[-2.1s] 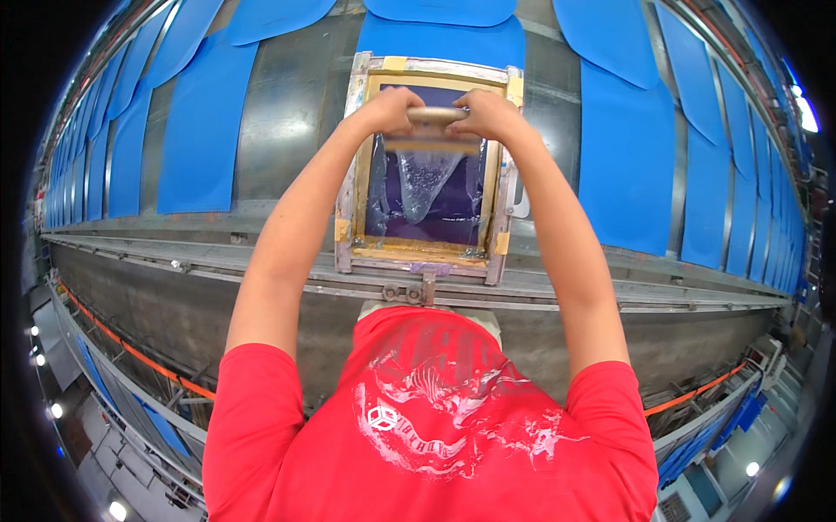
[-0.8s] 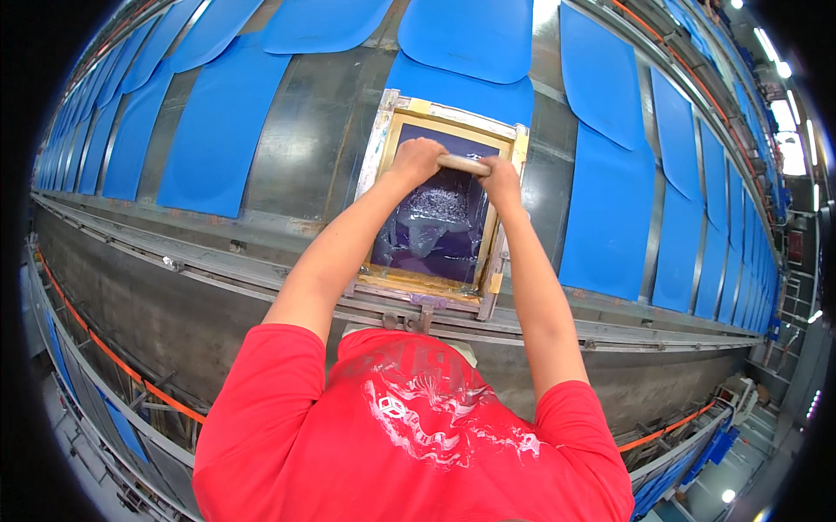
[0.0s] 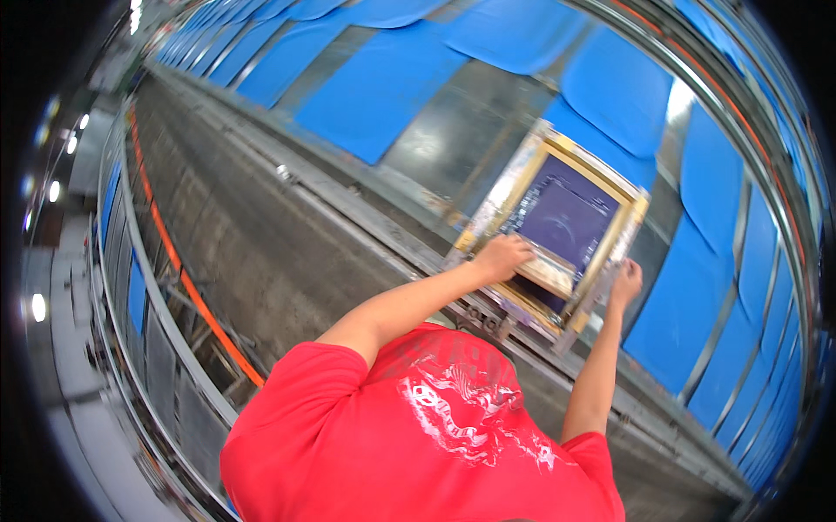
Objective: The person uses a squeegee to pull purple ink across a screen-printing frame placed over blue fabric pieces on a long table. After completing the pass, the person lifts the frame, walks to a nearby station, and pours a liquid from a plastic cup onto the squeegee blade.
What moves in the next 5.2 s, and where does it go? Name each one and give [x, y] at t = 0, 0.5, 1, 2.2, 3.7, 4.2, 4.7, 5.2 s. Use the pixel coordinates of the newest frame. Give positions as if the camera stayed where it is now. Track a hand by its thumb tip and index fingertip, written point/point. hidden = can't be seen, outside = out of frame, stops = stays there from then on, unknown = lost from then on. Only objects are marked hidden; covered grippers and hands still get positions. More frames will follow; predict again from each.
wooden-handled squeegee: [541, 268] [414, 179] [337, 142] [352, 140] [359, 145] [309, 123] [266, 112] [281, 94]
screen-printing frame with purple mesh: [554, 232] [419, 130] [359, 117] [369, 118] [384, 131] [337, 99] [294, 93] [292, 92]
left hand: [513, 263]/[533, 252] [388, 188]/[404, 168] [312, 151]/[326, 136] [340, 131]/[353, 128] [336, 143]/[350, 135] [293, 130]/[305, 115] [253, 118]/[262, 107] [270, 96]/[278, 91]
right hand: [628, 260]/[628, 261] [510, 144]/[515, 143] [422, 130]/[427, 127] [366, 157]/[370, 140] [441, 141]/[449, 144] [377, 90]/[384, 95] [319, 89]/[323, 90] [298, 84]/[315, 78]

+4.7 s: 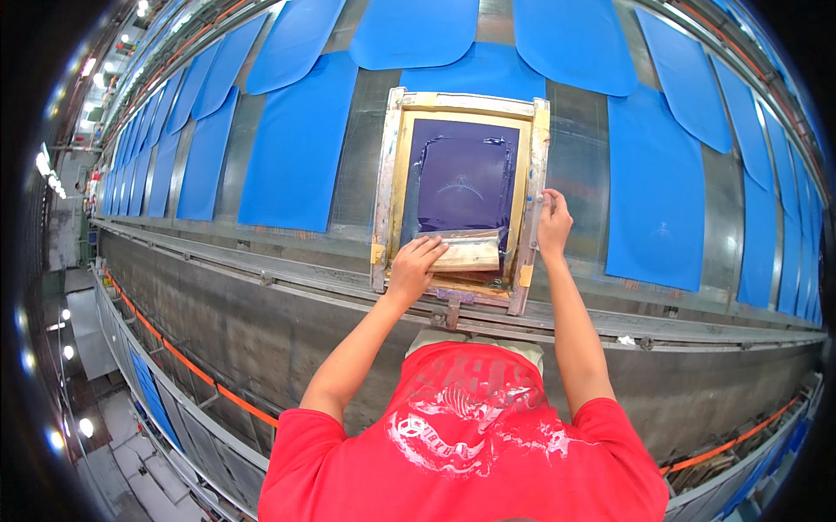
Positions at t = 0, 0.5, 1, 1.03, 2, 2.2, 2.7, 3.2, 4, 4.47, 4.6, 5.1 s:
wooden-handled squeegee: [460, 252] [466, 213] [462, 232] [462, 235] [477, 163] [466, 220] [462, 245] [334, 231] [304, 205] [305, 210] stops
screen-printing frame with purple mesh: [461, 198] [466, 200] [466, 200] [466, 200] [466, 200] [466, 200] [464, 201] [341, 180] [313, 186] stops
left hand: [428, 268]/[446, 246] [435, 219]/[453, 207] [437, 226]/[452, 219] [435, 231]/[450, 224] [447, 160]/[461, 154] [440, 213]/[453, 208] [432, 253]/[448, 236] [312, 241]/[321, 222] [285, 212]/[294, 202] stops
right hand: [549, 196]/[547, 194] [520, 197]/[535, 179] [498, 246]/[489, 222] [496, 251]/[488, 227] [502, 179]/[500, 161] [494, 235]/[493, 215] [555, 191]/[558, 188] [408, 168]/[411, 166] [343, 176]/[359, 163] [325, 218]/[320, 200] stops

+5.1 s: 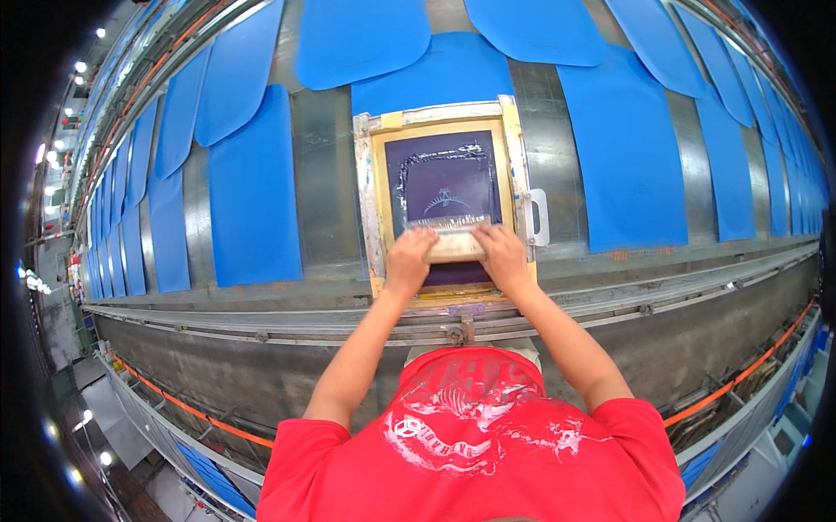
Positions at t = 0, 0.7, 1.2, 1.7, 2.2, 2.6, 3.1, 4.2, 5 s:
wooden-handled squeegee: [451, 241] [450, 254] [461, 253] [376, 256] [362, 276] [353, 210] [356, 231] [365, 192] [342, 250]
screen-printing frame with purple mesh: [447, 206] [447, 206] [449, 200] [358, 195] [359, 202] [355, 200] [355, 200] [355, 200] [325, 193]
left hand: [419, 247]/[436, 232] [419, 261]/[434, 247] [435, 270]/[445, 250] [351, 279]/[357, 253] [340, 301]/[345, 278] [330, 229]/[340, 209] [330, 241]/[343, 226] [333, 203]/[348, 188] [320, 275]/[322, 247]
right hand: [486, 245]/[475, 228] [474, 265]/[473, 239] [540, 170]/[541, 167] [458, 163]/[458, 159] [452, 166]/[452, 163] [431, 175]/[443, 155] [400, 235]/[385, 215] [406, 196]/[394, 176] [412, 150]/[420, 148]

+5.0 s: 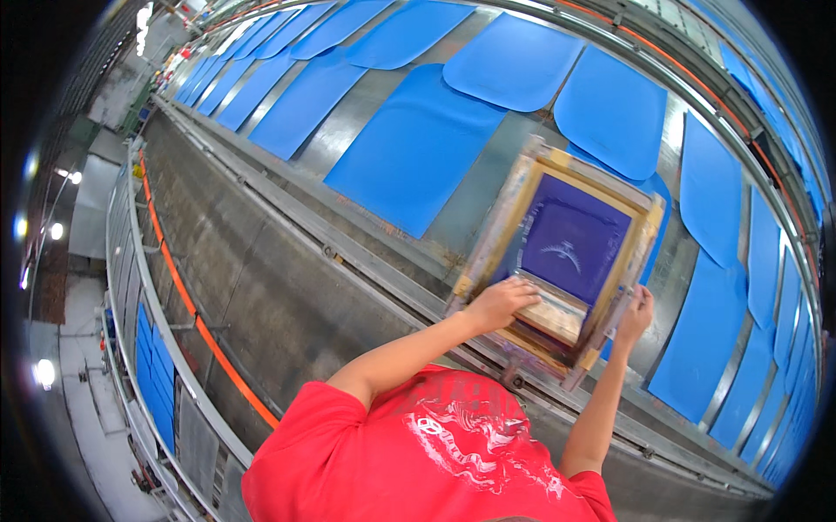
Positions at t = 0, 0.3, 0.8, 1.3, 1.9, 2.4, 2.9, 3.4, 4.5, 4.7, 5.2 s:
wooden-handled squeegee: [549, 309] [441, 246] [380, 227] [416, 170] [416, 174] [410, 191] [400, 217] [389, 215] [274, 180] [300, 141] [288, 154]
screen-printing frame with purple mesh: [560, 258] [455, 197] [408, 186] [405, 186] [405, 186] [405, 186] [405, 186] [418, 186] [309, 145] [304, 140] [304, 140]
left hand: [508, 311]/[536, 295] [408, 252]/[428, 235] [355, 232]/[370, 219] [397, 168]/[410, 166] [394, 170]/[408, 165] [391, 183]/[404, 178] [380, 212]/[392, 209] [366, 218]/[380, 207] [260, 181]/[269, 172] [285, 141]/[294, 136] [279, 150]/[288, 147]
right hand: [637, 286]/[635, 285] [528, 224]/[530, 225] [469, 208]/[475, 208] [423, 177]/[451, 166] [437, 193]/[438, 176] [431, 208]/[433, 191] [411, 240]/[419, 221] [491, 194]/[493, 196] [338, 144]/[344, 145] [321, 133]/[334, 127] [298, 165]/[300, 153]

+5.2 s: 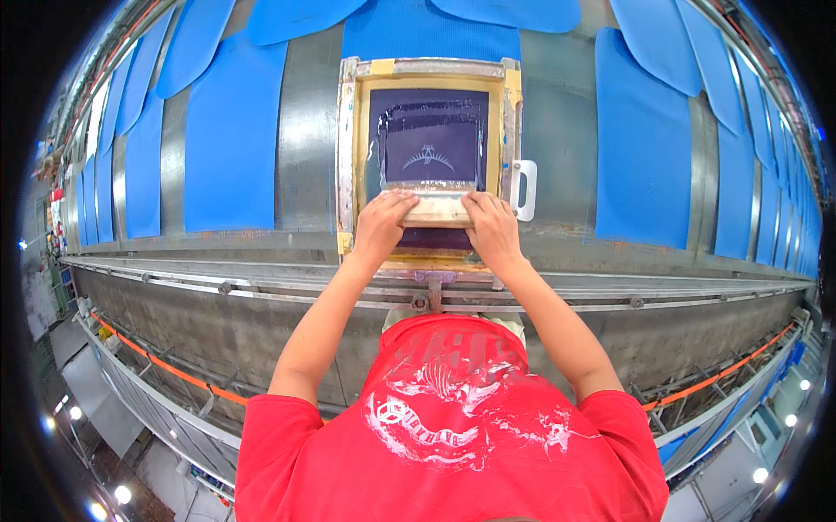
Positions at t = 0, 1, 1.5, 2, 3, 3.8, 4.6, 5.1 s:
wooden-handled squeegee: [432, 206] [437, 133] [440, 205] [332, 215] [248, 179] [248, 135] [251, 193] [254, 211]
screen-printing frame with purple mesh: [428, 167] [428, 167] [432, 163] [325, 160] [248, 179] stops
left hand: [396, 206]/[416, 193] [400, 135]/[414, 129] [404, 218]/[419, 199] [308, 240]/[308, 214] [231, 195]/[236, 179] [230, 148]/[237, 136] [231, 195]/[241, 185] [237, 225]/[240, 206]
right hand: [472, 216]/[466, 196] [471, 148]/[468, 128] [525, 155]/[534, 147] [417, 131]/[417, 128] [256, 160]/[269, 137] [270, 141]/[263, 127] [276, 201]/[269, 185] [310, 142]/[318, 137]

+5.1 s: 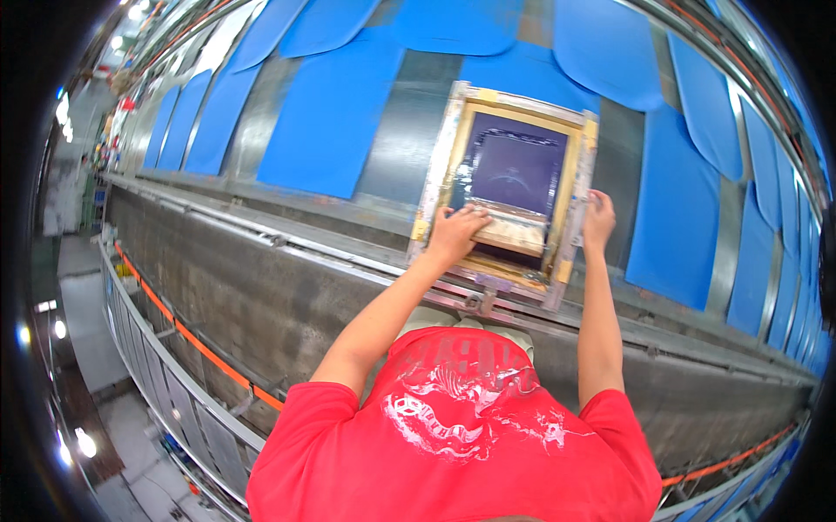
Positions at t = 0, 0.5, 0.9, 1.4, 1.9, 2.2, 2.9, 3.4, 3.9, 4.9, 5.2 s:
wooden-handled squeegee: [504, 228] [376, 194] [353, 189] [360, 189] [373, 160] [376, 137] [384, 116] [362, 185] [375, 150] [313, 165] [303, 161]
screen-printing frame with purple mesh: [506, 192] [379, 152] [361, 149] [367, 153] [367, 153] [367, 153] [367, 153] [367, 153] [383, 158] [359, 148] [357, 151]
left hand: [468, 234]/[487, 215] [350, 213]/[359, 191] [331, 208]/[337, 187] [335, 198]/[346, 182] [349, 161]/[361, 152] [352, 140]/[364, 132] [360, 123]/[372, 116] [341, 184]/[354, 173] [349, 165]/[360, 149] [313, 189]/[307, 181] [306, 181]/[301, 178]
right hand: [590, 192]/[591, 190] [457, 144]/[460, 145] [434, 146]/[436, 145] [433, 152]/[445, 147] [398, 173]/[395, 154] [400, 146]/[399, 131] [405, 131]/[406, 115] [375, 197]/[389, 175] [447, 145]/[450, 142] [419, 149]/[420, 146] [415, 152]/[416, 147]

